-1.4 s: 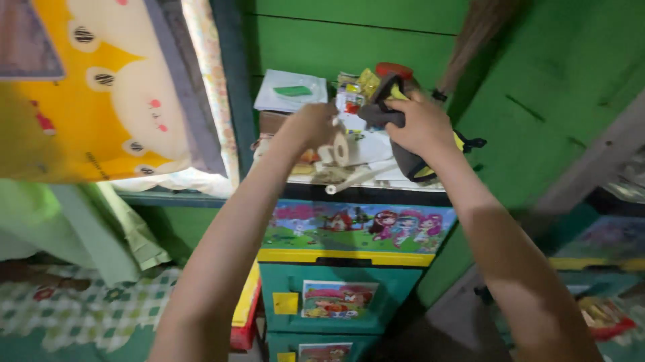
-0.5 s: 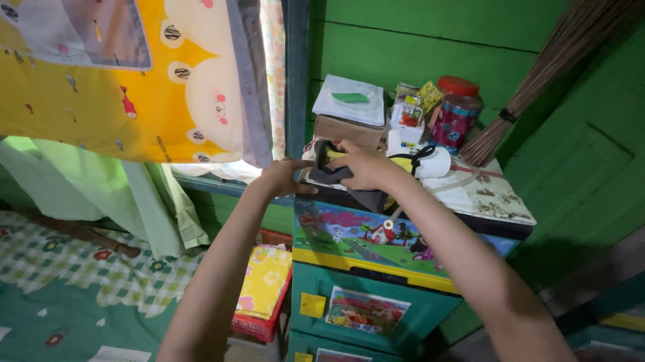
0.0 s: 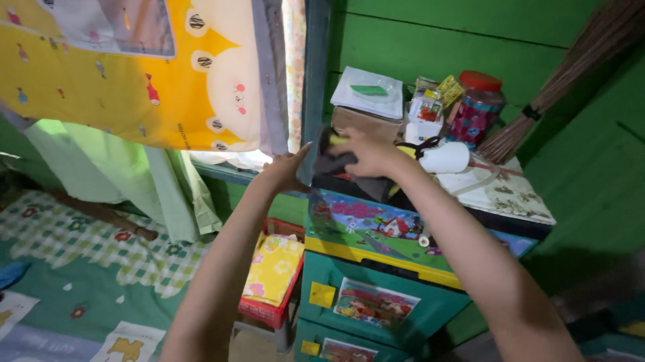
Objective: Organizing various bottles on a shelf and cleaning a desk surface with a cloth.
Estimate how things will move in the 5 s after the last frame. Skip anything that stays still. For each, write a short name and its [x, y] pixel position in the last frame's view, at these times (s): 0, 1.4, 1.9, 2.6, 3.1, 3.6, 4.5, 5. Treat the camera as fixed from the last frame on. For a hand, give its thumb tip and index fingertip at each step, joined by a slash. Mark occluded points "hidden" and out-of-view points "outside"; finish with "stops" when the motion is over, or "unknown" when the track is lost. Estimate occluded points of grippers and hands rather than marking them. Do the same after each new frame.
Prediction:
dark gray cleaning cloth with yellow lining: [353, 169] [212, 206] [159, 243] outside outside outside hidden hidden
left hand: [310, 196]/[309, 146] [201, 205]/[202, 186] [146, 223]/[144, 211] outside outside unknown
right hand: [348, 171]/[331, 152] [208, 198]/[219, 170] [166, 232]/[171, 205] outside outside outside unknown

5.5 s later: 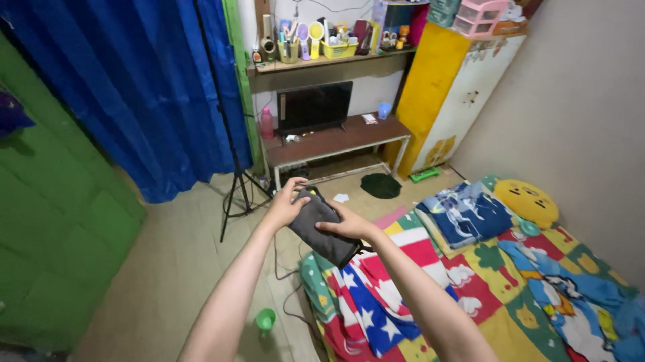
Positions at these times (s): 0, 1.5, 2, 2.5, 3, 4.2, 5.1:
dark gray cleaning cloth with yellow lining: [322, 227] [297, 137] [308, 115] [320, 107] [325, 110] [336, 138] [330, 144]
left hand: [309, 200]/[305, 180] [277, 128]/[274, 125] [287, 105]/[284, 107] [301, 100]/[298, 101] [308, 103]/[306, 104] [298, 156]/[298, 156] [307, 156]/[307, 149]
right hand: [318, 226]/[318, 207] [298, 122]/[297, 123] [308, 102]/[307, 104] [322, 101]/[324, 97] [324, 104]/[328, 101] [332, 142]/[340, 136] [327, 150]/[324, 140]

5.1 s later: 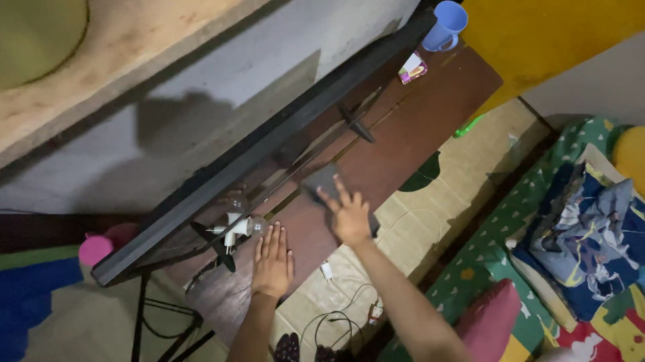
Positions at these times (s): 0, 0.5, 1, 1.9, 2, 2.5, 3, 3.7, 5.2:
dark gray cleaning cloth with yellow lining: [338, 198] [343, 177] [326, 191] [312, 220] [323, 215] [424, 169] [389, 166] [432, 123] [382, 131]
left hand: [291, 252]/[282, 228] [290, 252]/[283, 228] [291, 250]/[281, 227] [294, 251]/[280, 229] [295, 252]/[281, 229] [345, 209]/[337, 183] [355, 191]/[344, 161] [356, 187]/[350, 154] [356, 188]/[351, 155]
right hand: [335, 218]/[320, 191] [345, 199]/[335, 171] [319, 205]/[305, 181] [321, 243]/[301, 222] [328, 238]/[310, 216] [415, 187]/[417, 158] [391, 191]/[382, 162] [421, 143]/[425, 113] [362, 122]/[360, 105]

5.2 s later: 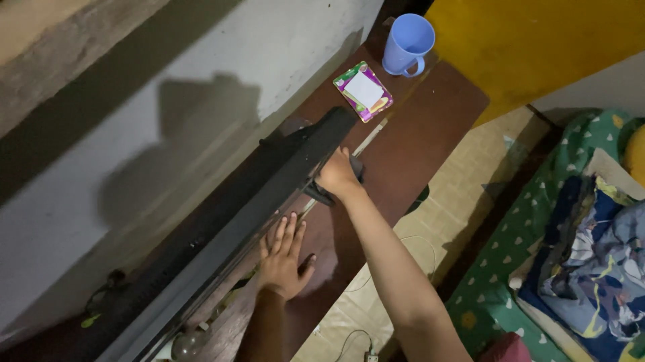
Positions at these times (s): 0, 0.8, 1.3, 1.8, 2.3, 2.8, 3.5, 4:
dark gray cleaning cloth with yellow lining: [341, 179] [354, 159] [465, 153] [354, 194] [419, 150] [367, 203] [419, 130] [488, 92]
left hand: [312, 259]/[301, 220] [310, 257]/[299, 220] [313, 256]/[303, 220] [307, 255]/[298, 219] [310, 255]/[300, 220] [315, 255]/[308, 226] [370, 165]/[365, 140] [376, 166]/[370, 140]
right hand: [314, 172]/[311, 151] [352, 180]/[342, 152] [443, 167]/[449, 142] [353, 219]/[343, 193] [407, 165]/[422, 137] [369, 229]/[357, 205] [415, 149]/[413, 123] [471, 110]/[481, 82]

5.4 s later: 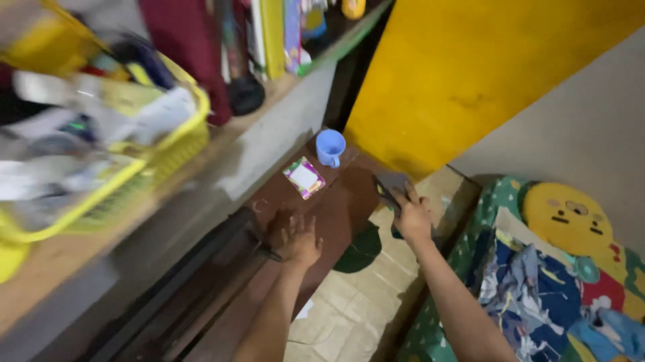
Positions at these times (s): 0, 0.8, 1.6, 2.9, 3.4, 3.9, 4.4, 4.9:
dark gray cleaning cloth with yellow lining: [398, 199] [347, 207] [343, 138] [288, 97] outside outside [305, 35] outside
maroon zip case: [186, 50] [186, 50] [201, 34] [189, 19] [194, 32] [207, 46] [201, 28] [197, 42]
left hand: [320, 239]/[310, 214] [274, 136]/[302, 135] [222, 27]/outside [218, 45]/outside [220, 68]/outside [226, 71]/outside [222, 66]/outside [225, 65]/outside
right hand: [400, 215]/[391, 190] [379, 264]/[357, 219] [358, 174]/[330, 120] [329, 128]/[290, 89] outside [206, 5]/outside [299, 27]/[277, 24] outside

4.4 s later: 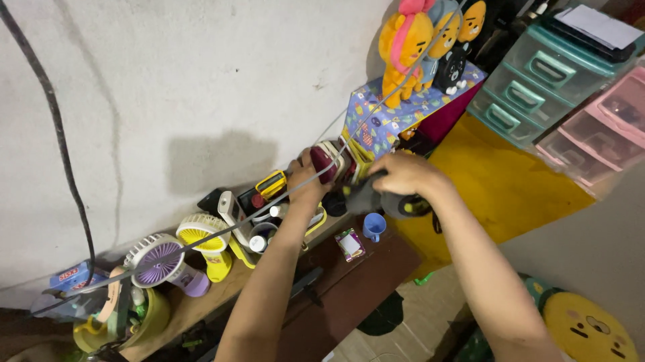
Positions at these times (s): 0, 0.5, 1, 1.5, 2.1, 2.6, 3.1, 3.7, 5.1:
dark gray cleaning cloth with yellow lining: [381, 195] [339, 163] [359, 189] [395, 184] [344, 165] [387, 218] [351, 208] [405, 230] [415, 253]
maroon zip case: [322, 164] [319, 170] [318, 161] [318, 161] [307, 160] [308, 163] [308, 163] [320, 169] [320, 169]
left hand: [331, 187]/[307, 147] [332, 186]/[302, 147] [324, 184]/[302, 149] [345, 170]/[343, 143] [329, 176]/[330, 156] [330, 175]/[331, 152] [332, 177]/[333, 154] [342, 203]/[342, 197] [399, 247]/[400, 230]
right hand: [379, 195]/[368, 184] [334, 164]/[318, 142] [358, 195]/[338, 171] [393, 182]/[387, 158] [349, 161]/[351, 133] [384, 216]/[366, 203] [356, 223]/[343, 199] [408, 233]/[402, 209] [409, 225]/[409, 214]

